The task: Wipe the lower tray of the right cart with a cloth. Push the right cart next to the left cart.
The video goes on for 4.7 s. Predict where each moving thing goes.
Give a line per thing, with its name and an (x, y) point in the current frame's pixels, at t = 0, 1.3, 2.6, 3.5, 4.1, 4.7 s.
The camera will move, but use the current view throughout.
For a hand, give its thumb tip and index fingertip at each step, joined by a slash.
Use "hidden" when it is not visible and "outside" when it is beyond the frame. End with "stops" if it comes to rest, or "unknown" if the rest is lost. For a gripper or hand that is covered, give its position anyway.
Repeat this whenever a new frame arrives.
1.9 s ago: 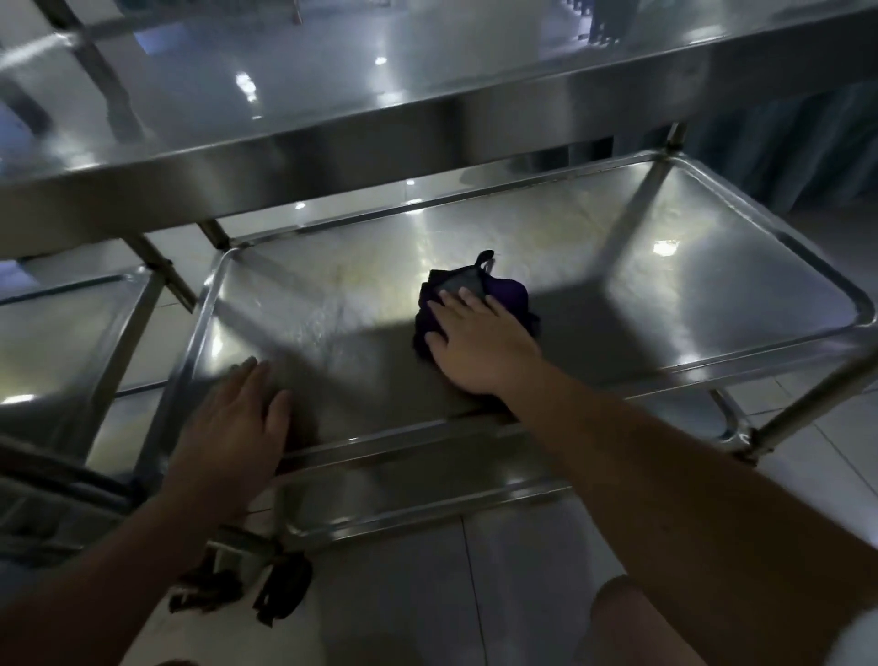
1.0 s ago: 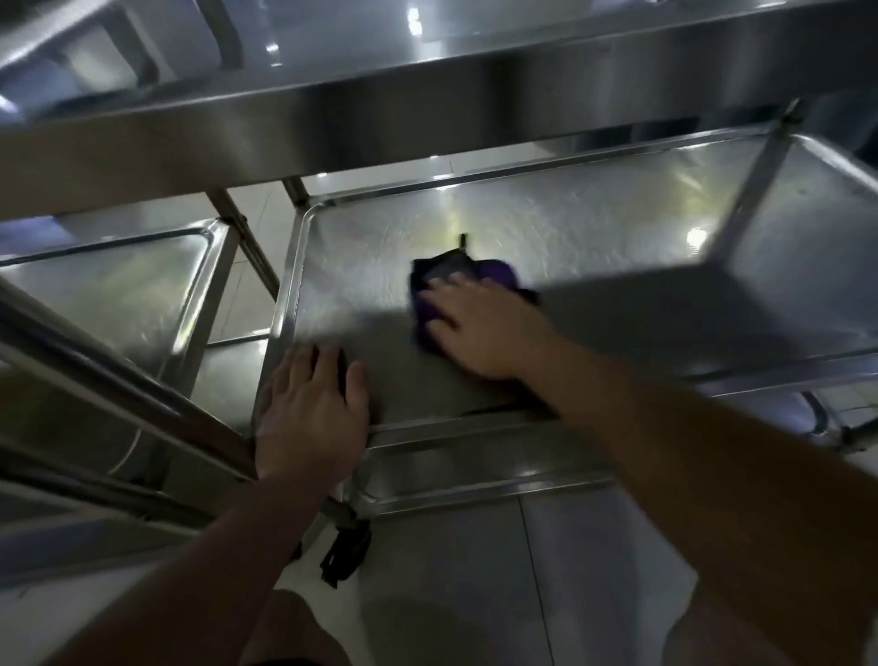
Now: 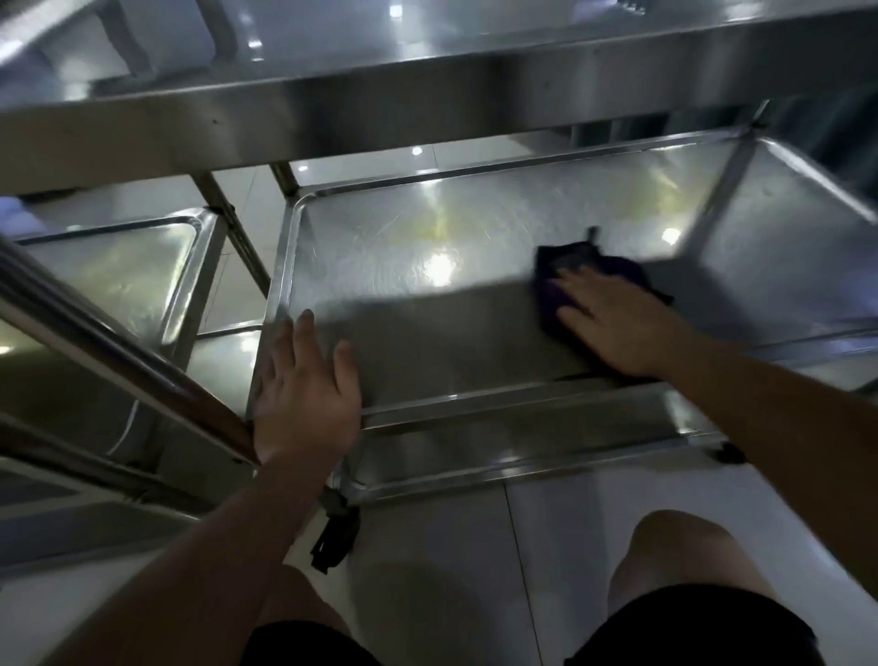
purple and gray cleaning cloth: (594, 291) (708, 611) hidden hidden hidden outside
left hand: (342, 343)/(304, 315) (454, 516)/(406, 491) unknown
right hand: (560, 308)/(553, 277) (781, 662)/(680, 572) unknown

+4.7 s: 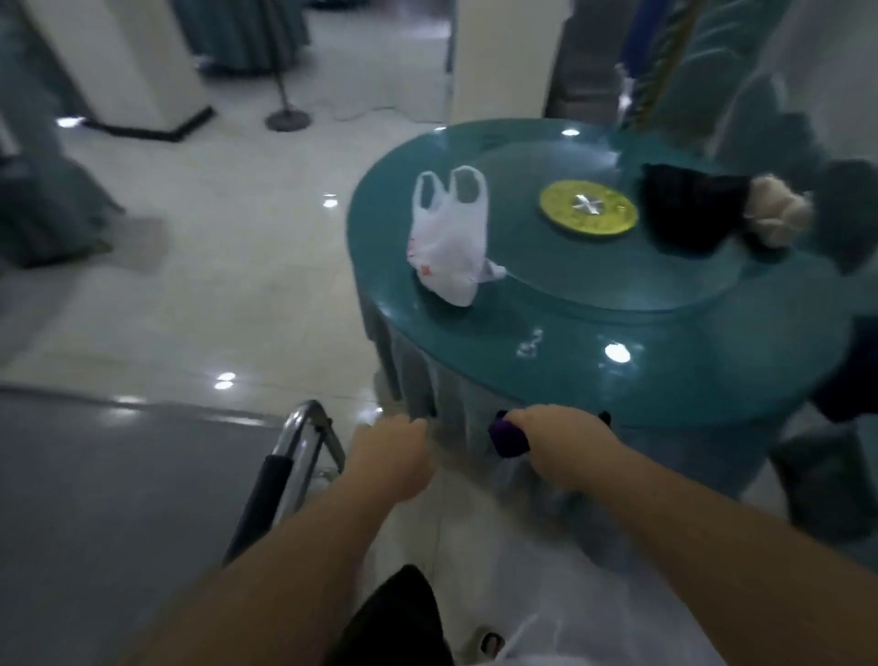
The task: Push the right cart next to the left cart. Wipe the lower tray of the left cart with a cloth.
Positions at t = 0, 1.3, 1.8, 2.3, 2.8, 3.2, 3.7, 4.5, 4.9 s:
purple and gray cleaning cloth: (516, 435) (117, 390) (120, 456) (114, 448) (179, 391) (228, 352) (231, 386) (298, 498) (303, 494)
left hand: (429, 452)/(419, 434) (113, 450)/(94, 474) (151, 484)/(136, 514) (170, 440)/(167, 475) (257, 365)/(266, 370) (302, 347)/(311, 359) (309, 370)/(315, 376) (329, 465)/(336, 467) (335, 469)/(339, 469)
right hand: (543, 452)/(515, 432) (138, 368)/(128, 389) (133, 428)/(127, 451) (117, 425)/(112, 457) (171, 380)/(182, 402) (222, 344)/(234, 362) (226, 381)/(234, 389) (299, 490)/(299, 508) (316, 475)/(321, 498)

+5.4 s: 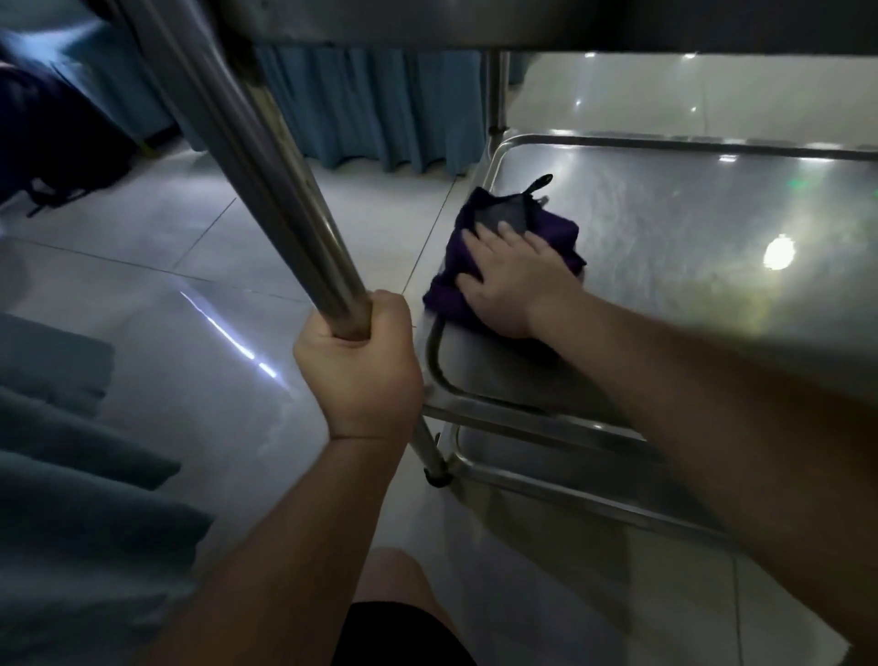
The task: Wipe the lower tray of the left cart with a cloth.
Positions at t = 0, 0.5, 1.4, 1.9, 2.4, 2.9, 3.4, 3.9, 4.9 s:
purple and gray cleaning cloth: (502, 254) (513, 213) (504, 353) (579, 385) (620, 399) outside outside outside outside
left hand: (382, 299)/(381, 328) (381, 302)/(379, 334) (388, 297)/(387, 321) (381, 301)/(376, 318) (382, 305)/(376, 315) (431, 420)/(392, 407) outside outside outside
right hand: (460, 272)/(465, 228) (466, 219)/(477, 187) (450, 405)/(455, 341) (517, 443)/(514, 371) (569, 458)/(556, 389) (803, 525)/(793, 438) outside outside outside

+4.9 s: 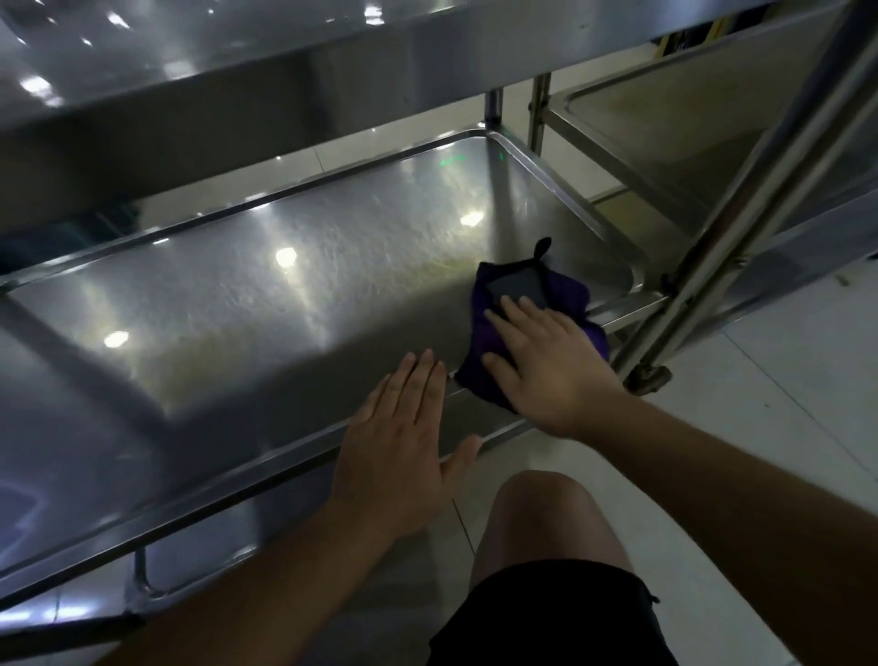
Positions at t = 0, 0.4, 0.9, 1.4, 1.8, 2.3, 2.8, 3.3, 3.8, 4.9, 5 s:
purple and gray cleaning cloth: (530, 324) (600, 265) (470, 265) (538, 204) (410, 277) (465, 216) (490, 256) (317, 326) (451, 270) (203, 300) (153, 323)
left hand: (471, 431)/(433, 364) (465, 439)/(434, 368) (460, 436)/(428, 366) (462, 441)/(431, 368) (460, 441)/(429, 368) (468, 444)/(436, 367) (399, 414)/(389, 354) (67, 481)/(44, 468) (75, 487)/(45, 463) (37, 499)/(21, 452) (38, 499)/(20, 451)
right hand: (487, 350)/(492, 305) (553, 265)/(570, 231) (442, 293)/(428, 255) (501, 197)/(517, 173) (386, 313)/(366, 279) (417, 229)/(426, 197) (443, 277)/(446, 239) (261, 361)/(272, 309) (401, 279)/(423, 243) (141, 327)/(169, 284) (85, 360)/(111, 312)

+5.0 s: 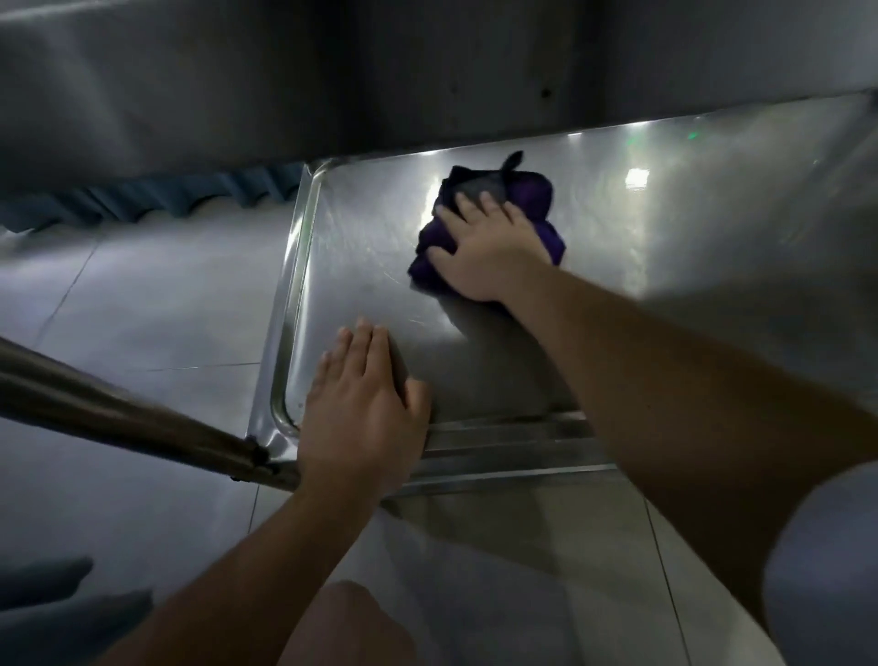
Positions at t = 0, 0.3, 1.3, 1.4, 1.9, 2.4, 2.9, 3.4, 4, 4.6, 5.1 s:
purple and gray cleaning cloth: (486, 228) (464, 259) (664, 369) (654, 381) (567, 560) (533, 501) (420, 441) (385, 449) (438, 386) (410, 365) (391, 386)
left hand: (411, 373)/(376, 320) (418, 368)/(385, 328) (414, 365)/(383, 339) (421, 365)/(393, 354) (413, 391)/(413, 352) (444, 523)/(445, 499) (375, 512)/(376, 518) (342, 456)/(336, 460) (338, 465)/(337, 479) (342, 470)/(341, 487) (341, 470)/(337, 489)
right hand: (429, 249)/(441, 207) (409, 286)/(407, 239) (608, 448)/(580, 363) (618, 461)/(586, 396) (565, 573)/(525, 528) (524, 484)/(511, 465) (403, 420)/(401, 396) (348, 466)/(335, 438) (398, 393)/(411, 360) (374, 372)/(376, 343) (366, 406)/(352, 379)

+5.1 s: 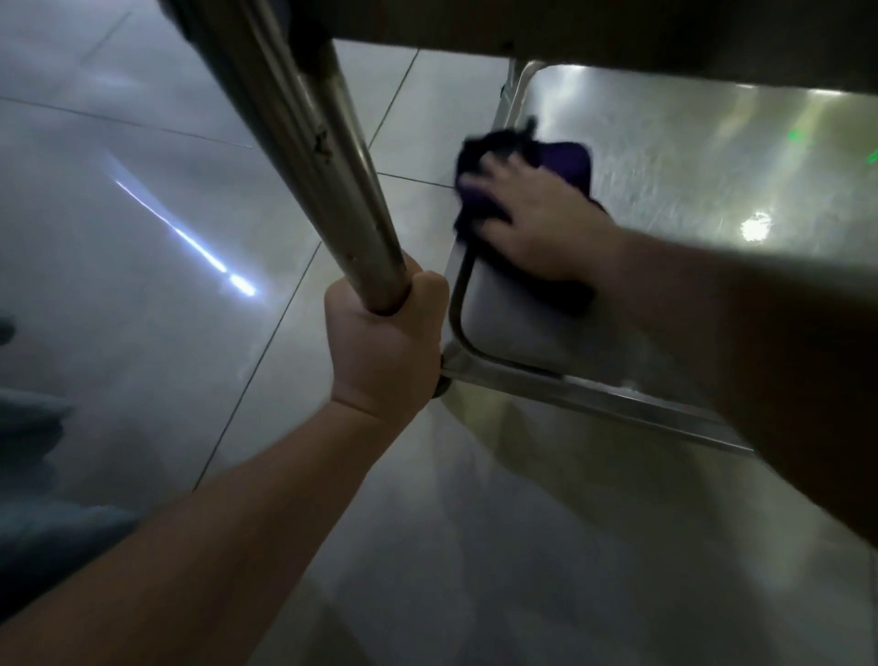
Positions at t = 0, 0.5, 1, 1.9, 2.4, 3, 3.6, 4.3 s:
purple and gray cleaning cloth: (527, 206) (502, 320) (622, 375) outside outside outside outside outside
left hand: (430, 283)/(412, 319) (433, 277)/(425, 303) (420, 273)/(412, 283) outside/(843, 428) outside outside outside outside
right hand: (477, 224)/(463, 179) (443, 337)/(434, 274) (576, 427)/(552, 356) outside outside outside outside outside

